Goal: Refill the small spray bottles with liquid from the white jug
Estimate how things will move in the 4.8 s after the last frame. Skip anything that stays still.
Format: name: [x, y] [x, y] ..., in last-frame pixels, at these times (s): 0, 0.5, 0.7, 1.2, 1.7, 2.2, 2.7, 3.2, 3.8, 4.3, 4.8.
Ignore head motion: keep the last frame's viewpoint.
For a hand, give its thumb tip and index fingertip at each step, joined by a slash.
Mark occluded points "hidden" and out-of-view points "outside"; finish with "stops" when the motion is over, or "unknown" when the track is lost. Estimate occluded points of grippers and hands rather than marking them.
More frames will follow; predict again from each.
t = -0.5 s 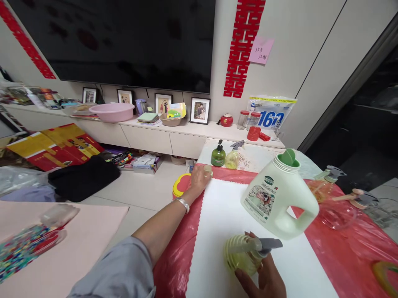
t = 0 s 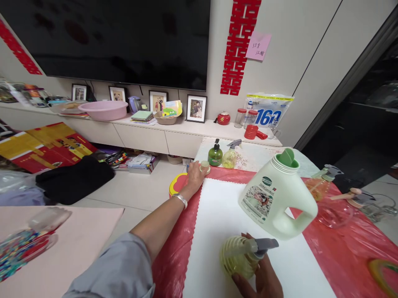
ribbed yellow spray bottle: [239, 257] [239, 247] [234, 243] [233, 248] [234, 246] [233, 244] [234, 245] [231, 244] [215, 227] [222, 238] [223, 235]
grey trigger spray head: [258, 246] [251, 226] [241, 221] [243, 229] [241, 228] [249, 230] [252, 229] [282, 216] [233, 211] [224, 203] [224, 202]
left hand: [205, 170]/[203, 164] [245, 274]/[250, 239] [245, 258]/[246, 239] [242, 264]/[242, 238] [243, 272]/[234, 231] [242, 269]/[232, 228] [243, 271]/[233, 226] [236, 270]/[230, 226] [224, 240]/[208, 212] [229, 254]/[215, 218] [232, 254]/[218, 218]
right hand: [236, 270]/[244, 240] [234, 250]/[243, 228] [233, 252]/[242, 226] [234, 241]/[250, 216] [242, 243]/[238, 220] [241, 237]/[242, 214] [243, 236]/[241, 212] [265, 219]/[261, 205] [237, 219]/[240, 214] [227, 207]/[232, 207] [311, 218]/[321, 206]

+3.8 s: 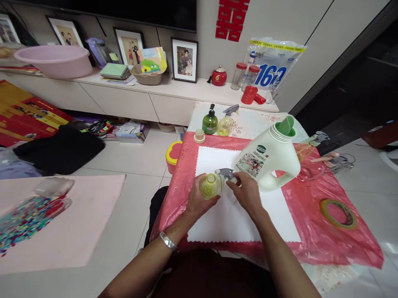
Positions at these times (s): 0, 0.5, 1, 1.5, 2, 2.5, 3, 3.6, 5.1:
ribbed yellow spray bottle: [210, 186] [216, 194] [217, 192] [218, 191] stops
grey trigger spray head: [226, 174] [218, 168] stops
white jug with green spout: [269, 157] [269, 157] [269, 157] [273, 161] [295, 203] [286, 204] [285, 200] hidden [283, 198]
left hand: [217, 195]/[204, 176] [221, 204]/[210, 180] [224, 204]/[213, 180] [225, 206]/[215, 179] stops
right hand: [230, 180]/[232, 176] [220, 171]/[225, 171] [291, 178]/[302, 167] [287, 171]/[293, 169] [325, 196]/[315, 181] [316, 204]/[305, 189] [319, 199]/[302, 179] unknown

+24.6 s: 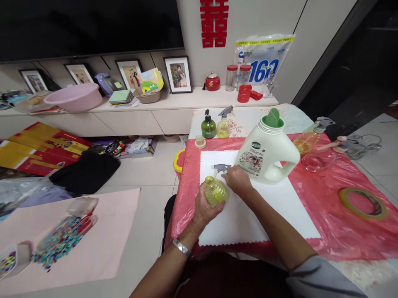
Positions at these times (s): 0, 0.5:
grey trigger spray head: [225, 161] [230, 152]

